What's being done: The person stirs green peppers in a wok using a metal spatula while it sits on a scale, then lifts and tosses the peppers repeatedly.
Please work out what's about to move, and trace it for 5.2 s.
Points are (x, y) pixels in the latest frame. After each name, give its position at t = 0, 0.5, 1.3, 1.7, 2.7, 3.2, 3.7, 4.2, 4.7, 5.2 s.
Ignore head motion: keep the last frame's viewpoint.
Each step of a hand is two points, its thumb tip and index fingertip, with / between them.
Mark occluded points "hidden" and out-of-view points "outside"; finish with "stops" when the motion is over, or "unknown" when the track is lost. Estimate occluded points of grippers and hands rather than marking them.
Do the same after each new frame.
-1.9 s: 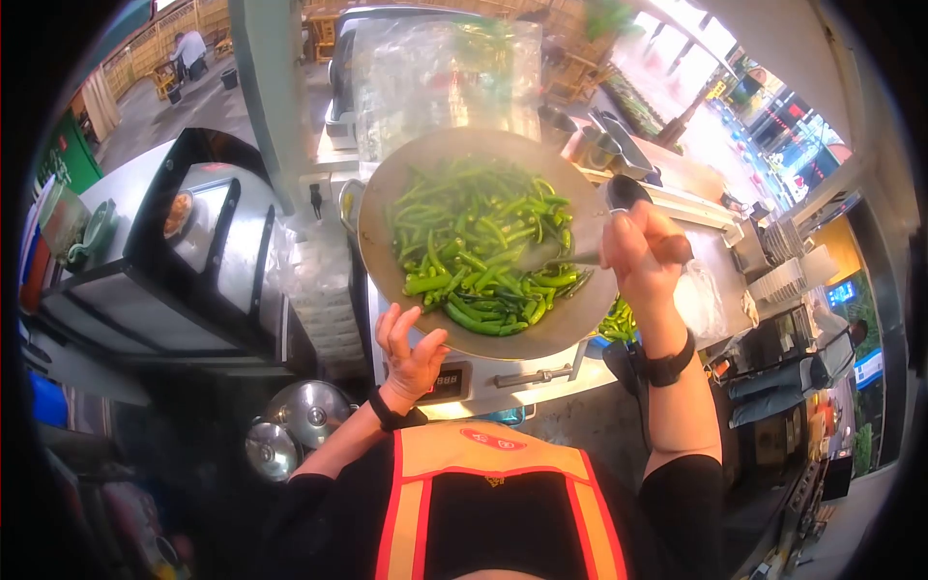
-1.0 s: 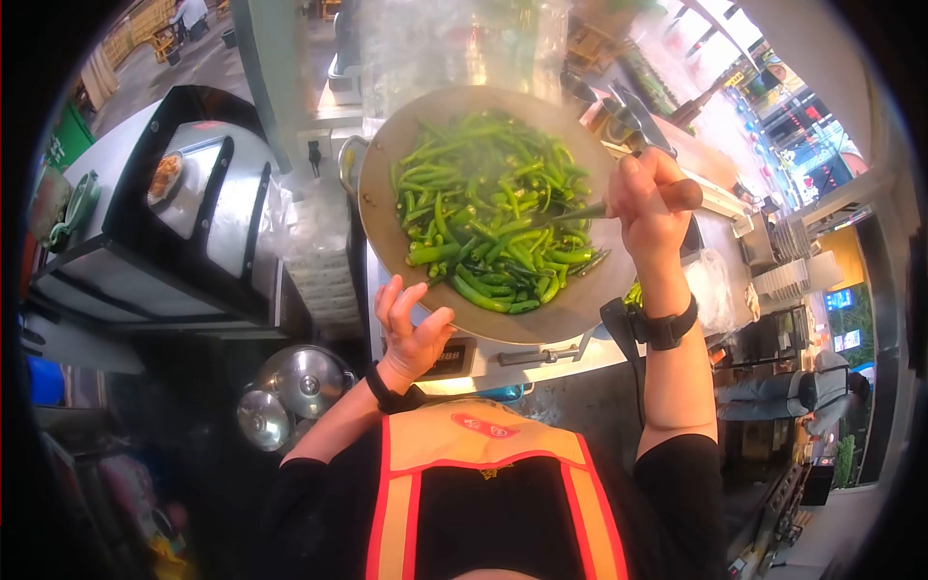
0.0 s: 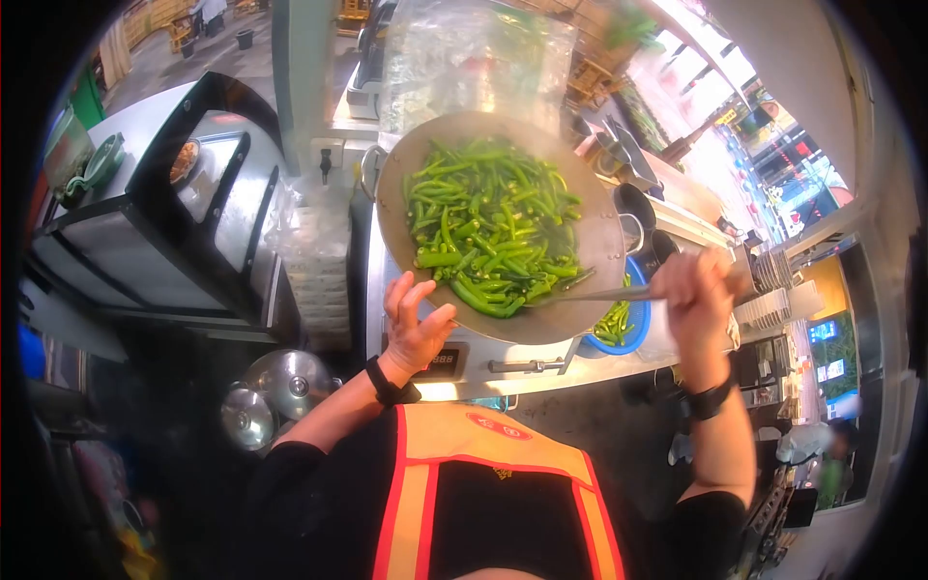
metal spatula with wooden handle: (609, 294) (579, 319) (541, 311) (546, 298) (598, 270) (567, 250) (570, 284) (600, 282) (560, 288) (567, 295)
batch of stir-fried green peppers: (492, 228) (494, 225) (488, 219) (485, 219) (480, 232) (481, 240) (472, 252) (480, 253) (476, 238) (478, 240)
right hand: (703, 255)/(696, 281) (648, 352)/(636, 333) (570, 375)/(565, 340) (566, 387)/(566, 343) (642, 343)/(640, 312) (607, 327)/(609, 287) (627, 389)/(629, 348) (652, 338)/(643, 308) (589, 347)/(584, 316) (599, 385)/(599, 344)

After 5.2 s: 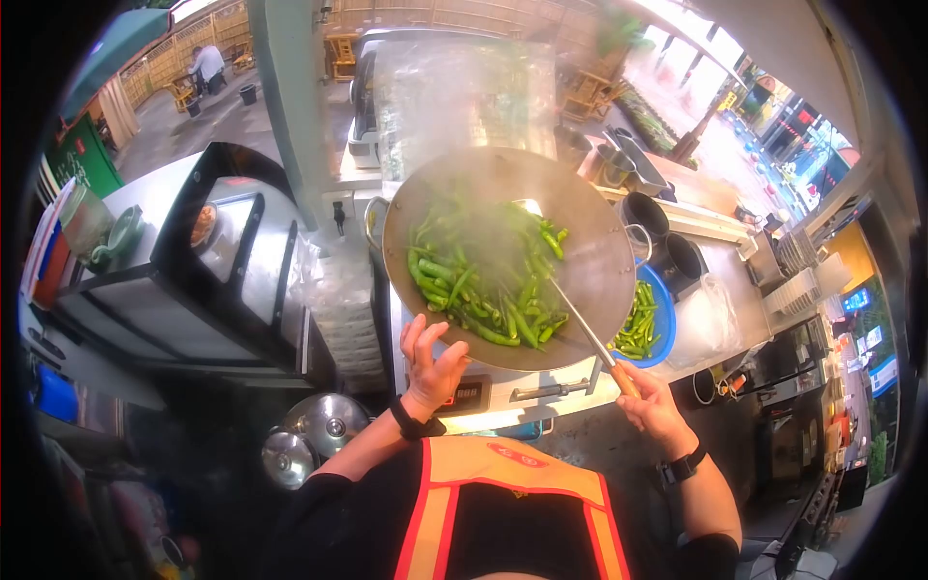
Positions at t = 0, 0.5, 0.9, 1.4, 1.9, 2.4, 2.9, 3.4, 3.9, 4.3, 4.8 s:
metal spatula with wooden handle: (579, 318) (598, 313) (585, 279) (540, 254) (570, 310) (594, 349) (537, 386) (509, 376) (520, 324) (525, 308) (560, 301)
batch of stir-fried green peppers: (484, 275) (484, 290) (482, 281) (472, 273) (473, 283) (472, 295) (469, 286) (486, 278) (540, 261) (538, 246) (533, 262)
right hand: (618, 403)/(616, 361) (651, 414)/(651, 374) (641, 342)/(635, 314) (610, 330)/(595, 288) (637, 403)/(622, 371) (663, 481)/(665, 453) (630, 507)/(614, 473) (541, 500)/(547, 509) (514, 433)/(515, 425) (503, 414)/(505, 401) (567, 443)/(579, 444)

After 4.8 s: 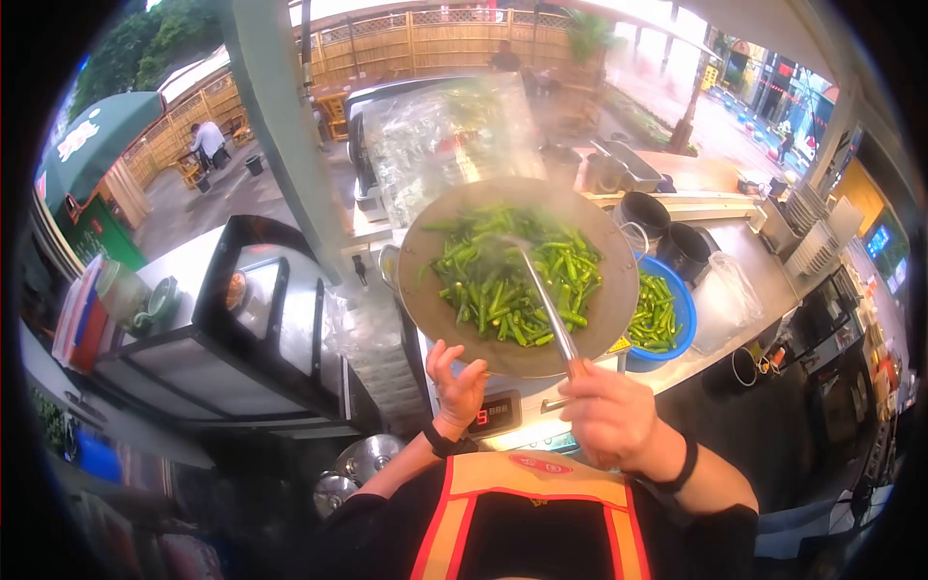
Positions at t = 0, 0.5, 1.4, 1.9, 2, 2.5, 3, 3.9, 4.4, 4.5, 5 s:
metal spatula with wooden handle: (545, 302) (510, 237) (555, 350) (648, 312) (671, 293) (607, 274) (579, 303) (591, 251) (523, 266) (526, 282) (586, 335)
batch of stir-fried green peppers: (515, 273) (495, 273) (540, 286) (588, 290) (581, 292) (517, 286) (504, 296) (505, 301) (482, 302) (480, 306) (479, 312)
right hand: (575, 430)/(586, 429) (522, 293)/(524, 302) (593, 456)/(590, 456) (661, 404)/(670, 414) (679, 366)/(685, 371) (652, 292)/(657, 288) (624, 372)/(633, 378) (656, 263)/(662, 259) (582, 313)/(590, 317) (586, 340)/(594, 348) (654, 449)/(667, 466)

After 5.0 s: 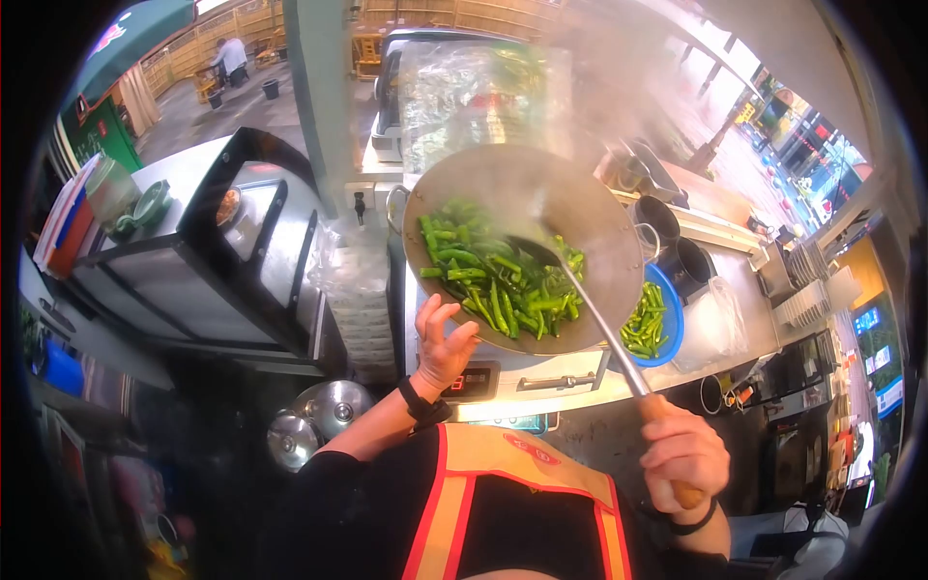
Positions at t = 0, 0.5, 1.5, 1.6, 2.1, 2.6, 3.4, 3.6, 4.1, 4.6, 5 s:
metal spatula with wooden handle: (602, 322) (628, 279) (571, 296) (574, 306) (593, 342) (563, 297) (555, 292) (571, 315) (528, 303) (526, 275) (569, 310)
batch of stir-fried green peppers: (496, 273) (501, 270) (491, 265) (492, 269) (483, 280) (496, 258) (520, 250) (524, 256) (524, 252) (524, 251) (546, 263)
right hand: (646, 452)/(656, 472) (689, 288)/(694, 290) (611, 406)/(620, 410) (613, 422)/(620, 429) (656, 479)/(665, 496) (605, 373)/(607, 376) (549, 394)/(548, 387) (565, 434)/(568, 426) (567, 414)/(568, 424) (532, 370)/(530, 366) (577, 425)/(577, 414)

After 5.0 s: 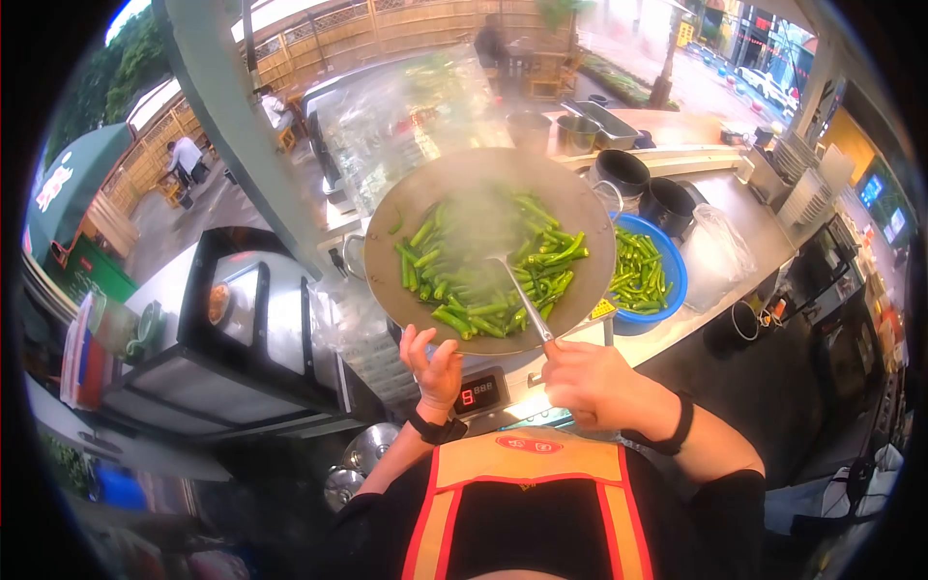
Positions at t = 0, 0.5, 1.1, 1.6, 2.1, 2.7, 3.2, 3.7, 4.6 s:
metal spatula with wooden handle: (525, 302) (518, 280) (538, 299) (537, 286) (518, 285) (499, 300) (499, 286) (550, 278) (532, 266)
batch of stir-fried green peppers: (486, 264) (493, 257) (508, 255) (499, 249) (491, 250) (467, 250) (478, 248) (540, 253) (523, 246)
right hand: (571, 411)/(564, 402) (555, 359)/(556, 354) (572, 416)/(582, 413) (572, 368)/(570, 372) (539, 377)/(537, 371) (565, 375)/(571, 381) (549, 358)/(558, 365) (563, 347)/(570, 354) (578, 285)/(572, 294)

